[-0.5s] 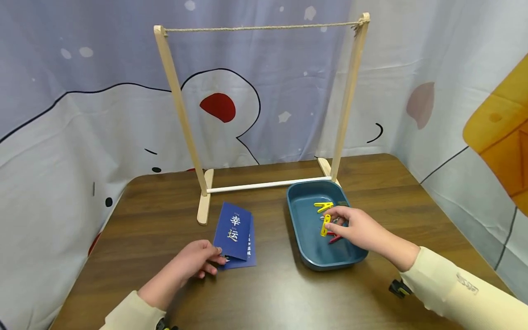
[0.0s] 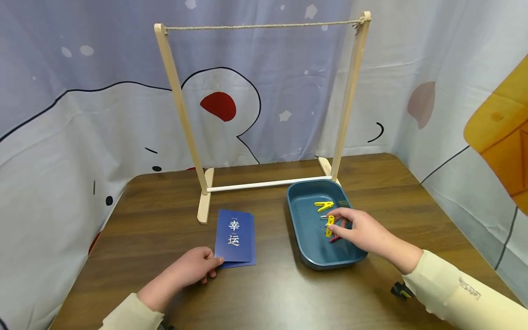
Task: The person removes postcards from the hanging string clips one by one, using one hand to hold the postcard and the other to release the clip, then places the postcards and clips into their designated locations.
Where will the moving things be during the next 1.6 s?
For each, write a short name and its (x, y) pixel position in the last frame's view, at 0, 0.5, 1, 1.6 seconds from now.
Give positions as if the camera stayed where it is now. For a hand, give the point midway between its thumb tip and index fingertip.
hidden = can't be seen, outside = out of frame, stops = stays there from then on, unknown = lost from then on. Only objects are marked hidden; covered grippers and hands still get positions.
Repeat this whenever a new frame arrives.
yellow clothespin: (330, 225) (334, 236) (338, 247) (337, 248)
left hand: (216, 262) (217, 260) (225, 248) (230, 250)
right hand: (323, 223) (325, 236) (329, 250) (334, 253)

